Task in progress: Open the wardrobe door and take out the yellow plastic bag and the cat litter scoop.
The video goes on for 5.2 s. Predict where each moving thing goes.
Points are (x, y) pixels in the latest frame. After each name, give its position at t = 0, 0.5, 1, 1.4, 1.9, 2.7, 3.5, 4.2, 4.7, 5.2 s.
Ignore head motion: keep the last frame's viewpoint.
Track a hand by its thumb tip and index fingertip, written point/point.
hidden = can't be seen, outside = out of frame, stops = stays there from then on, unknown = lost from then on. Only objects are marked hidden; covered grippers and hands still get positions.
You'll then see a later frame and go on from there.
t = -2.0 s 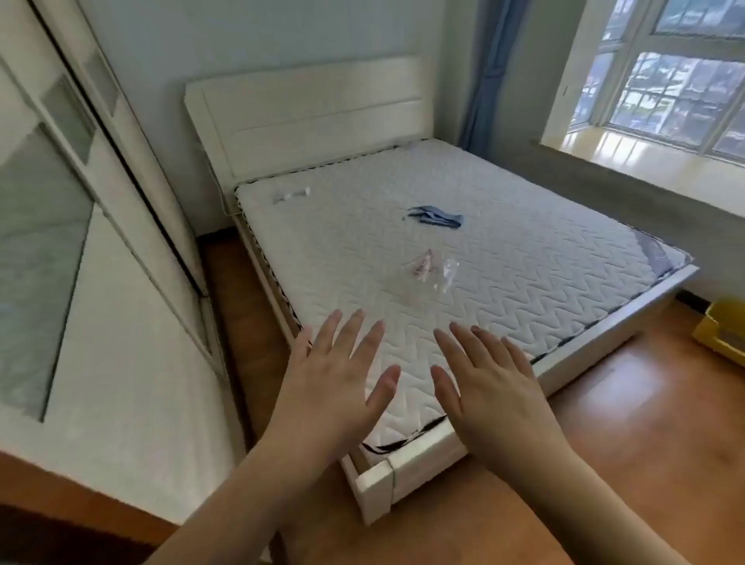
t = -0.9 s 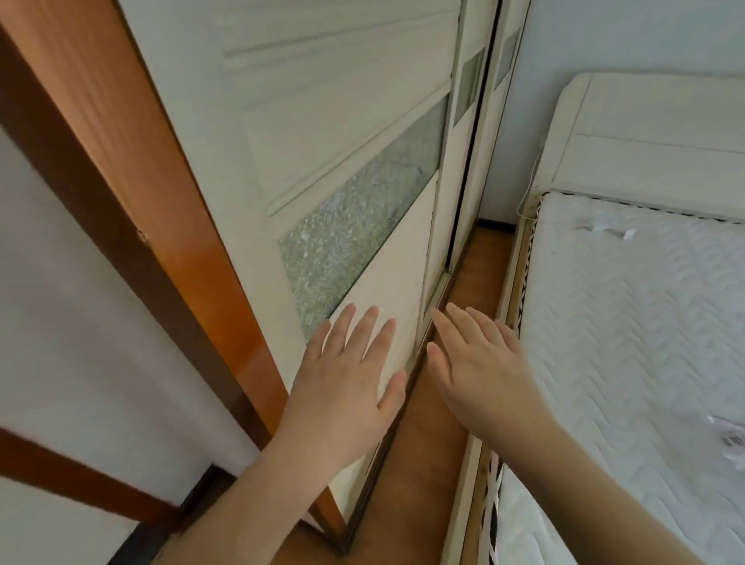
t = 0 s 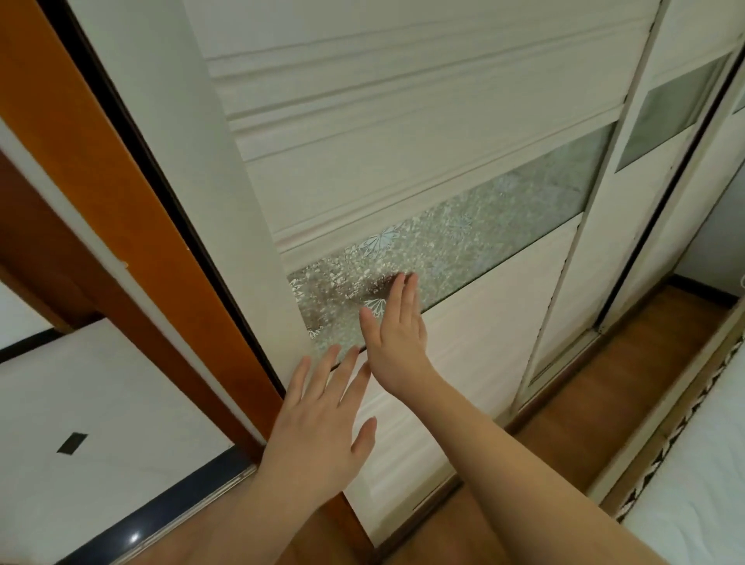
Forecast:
white sliding wardrobe door: (448, 221) (472, 212) (509, 190) (509, 177) (478, 174) (536, 157) (645, 99) (688, 79) (678, 93) (498, 291)
left hand: (372, 417)/(361, 372) (371, 405)/(360, 357) (378, 353)/(360, 286) (389, 313)/(346, 245) (373, 323)/(348, 248) (447, 272)/(428, 201) (561, 204)/(551, 148) (603, 162)/(612, 109) (596, 162)/(609, 110) (446, 192)/(439, 162)
right hand: (363, 307)/(400, 273) (382, 290)/(418, 261) (427, 245)/(464, 228) (345, 162)/(359, 73) (311, 139)/(303, 53) (420, 108)/(432, 33) (562, 64)/(581, 6) (623, 50)/outside (622, 54)/outside (513, 96)/(519, 68)

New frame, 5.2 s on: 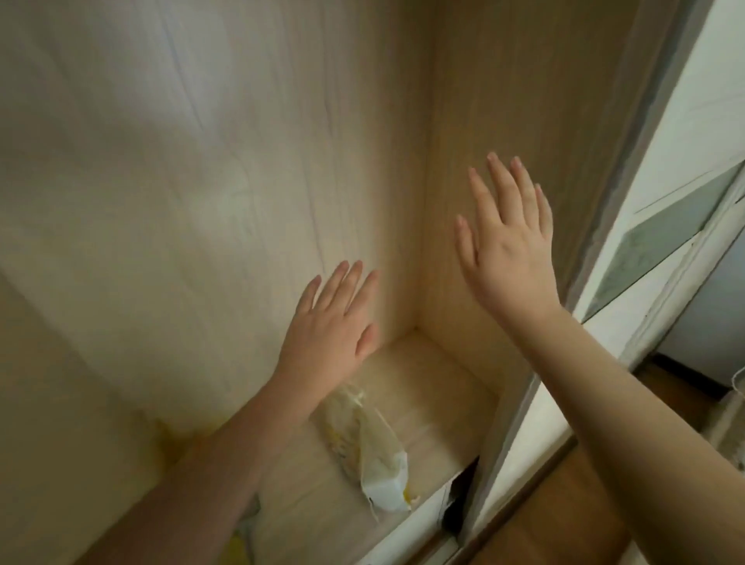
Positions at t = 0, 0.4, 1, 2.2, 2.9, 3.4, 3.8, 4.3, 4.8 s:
yellow plastic bag: (236, 550) (236, 550) (236, 550) (236, 550) (193, 455) (199, 486) (240, 532) (301, 539) outside
light blue litter scoop: (250, 513) (250, 513) (250, 513) (241, 502) (281, 478) (294, 456) (333, 468) (385, 504) (423, 529)
left hand: (372, 323)/(368, 276) (232, 429)/(211, 395) (240, 502)/(215, 467) (233, 546)/(211, 546) (224, 550)/(224, 546) (228, 523)/(237, 525) (262, 541)/(273, 552) (305, 540)/(318, 561) outside
right hand: (465, 213)/(477, 172) (269, 343)/(274, 307) (236, 435)/(233, 408) (241, 532)/(255, 514) (289, 500)/(286, 496) (309, 481)/(308, 491) (331, 513)/(339, 521) (363, 564)/(379, 550) outside

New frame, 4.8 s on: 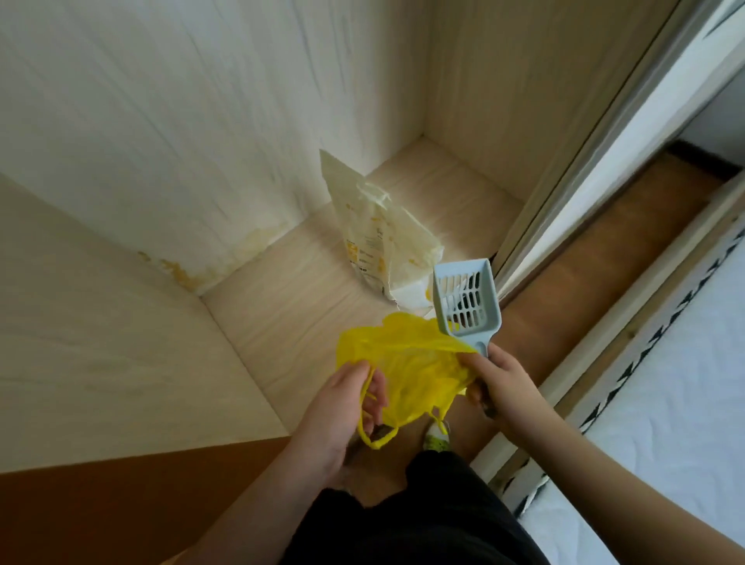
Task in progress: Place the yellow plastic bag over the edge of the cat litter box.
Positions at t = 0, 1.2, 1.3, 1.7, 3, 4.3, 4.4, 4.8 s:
yellow plastic bag: (405, 367) outside outside hidden hidden hidden hidden hidden
light blue litter scoop: (468, 308) outside outside hidden hidden hidden hidden hidden
left hand: (367, 363)/(382, 383) outside outside unknown
right hand: (461, 351)/(460, 362) outside outside unknown

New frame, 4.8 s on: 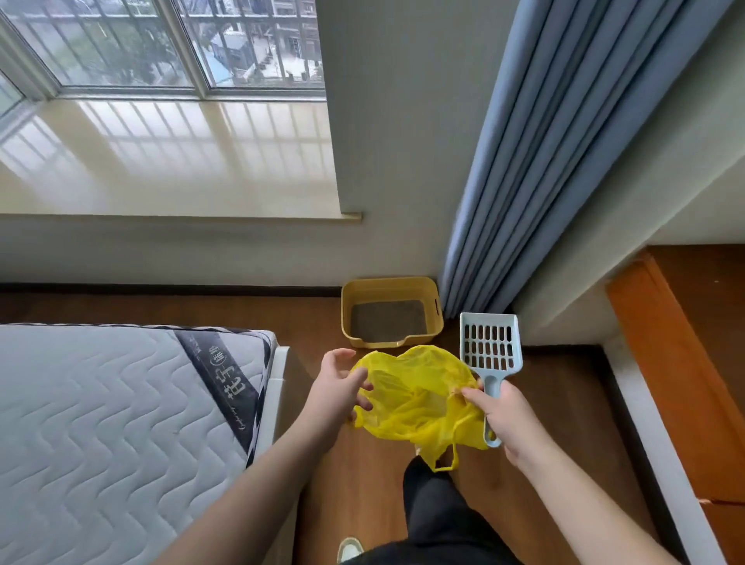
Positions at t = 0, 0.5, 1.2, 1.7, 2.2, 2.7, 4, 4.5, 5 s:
yellow plastic bag: (419, 396) (409, 309) (394, 350) (388, 368) (377, 366) stops
light blue litter scoop: (490, 352) (448, 281) (423, 322) (420, 335) (380, 400) (390, 389) (392, 376) (392, 385) (400, 377)
left hand: (364, 369)/(356, 353) (378, 298)/(375, 288) (367, 345)/(373, 345) (364, 357)/(368, 362) (370, 349)/(373, 351) (372, 349)/(372, 351) (375, 379)/(384, 362) (368, 381)/(369, 373) (358, 370)/(359, 367)
right hand: (462, 384)/(464, 376) (441, 313)/(444, 308) (412, 337)/(421, 343) (414, 350)/(416, 353) (379, 388)/(372, 388) (399, 367)/(397, 370) (395, 364)/(390, 359) (409, 374)/(402, 372) (413, 373)/(414, 371)

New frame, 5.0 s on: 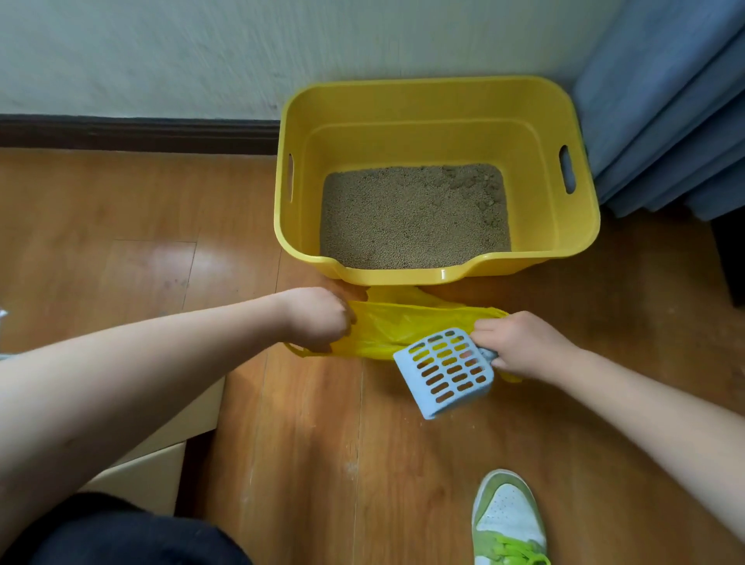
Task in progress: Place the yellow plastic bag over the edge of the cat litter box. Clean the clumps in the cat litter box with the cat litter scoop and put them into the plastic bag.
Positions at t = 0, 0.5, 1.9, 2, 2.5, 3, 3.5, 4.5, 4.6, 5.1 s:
yellow plastic bag: (396, 328) (390, 344) (384, 348) (386, 342) (395, 341) (410, 339) (399, 331) (408, 325) stops
light blue litter scoop: (446, 370) (444, 342) (441, 352) (437, 362) (437, 403) (433, 395) (442, 346) (537, 168) (516, 198) (500, 235)
left hand: (328, 341)/(332, 330) (348, 337)/(358, 339) (349, 345)/(368, 329) (361, 330)/(370, 323) (352, 361)/(409, 332) (381, 346)/(388, 331) (344, 389)/(354, 360) (347, 245)/(348, 216) (351, 241)/(354, 210) (358, 243)/(367, 213)
right hand: (487, 364)/(489, 358) (479, 353)/(473, 351) (474, 338)/(463, 331) (469, 337)/(459, 332) (462, 372)/(455, 372) (459, 364)/(437, 354) (474, 330)/(448, 317) (560, 206)/(548, 210) (550, 210)/(538, 220) (526, 234)/(514, 249)

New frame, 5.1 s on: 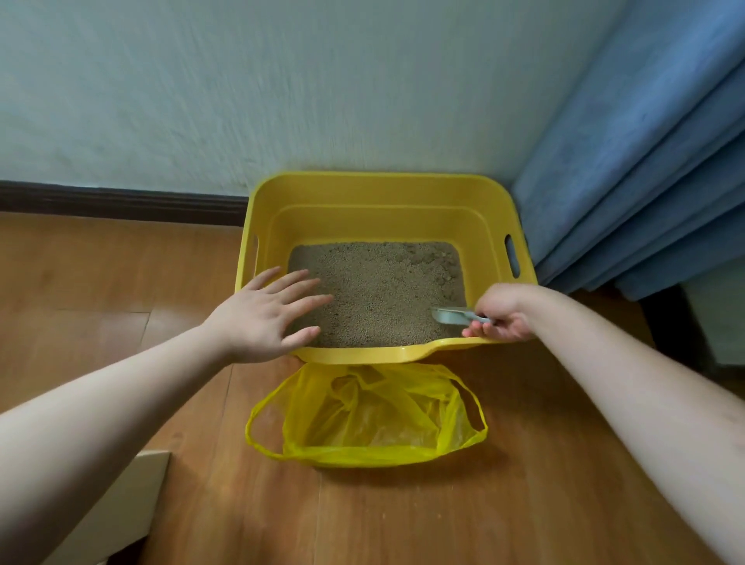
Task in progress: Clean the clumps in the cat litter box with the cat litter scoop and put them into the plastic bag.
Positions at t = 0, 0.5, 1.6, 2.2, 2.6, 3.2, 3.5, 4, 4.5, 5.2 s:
light blue litter scoop: (456, 316) (444, 285) (444, 253) (444, 250) (430, 247) (389, 404) (396, 405) (388, 382) (421, 301) (409, 265)
gray litter clumps: hidden hidden (438, 245) (438, 243) (422, 238) (377, 399) (383, 430) stops
right hand: (480, 315)/(469, 330) (458, 311)/(451, 308) (465, 289)/(454, 294) (465, 281)/(454, 291) (462, 285)/(450, 298) (445, 423)/(435, 424) (458, 419)/(449, 405) (469, 395)/(453, 384) (451, 305)/(441, 314) (410, 290)/(406, 286)

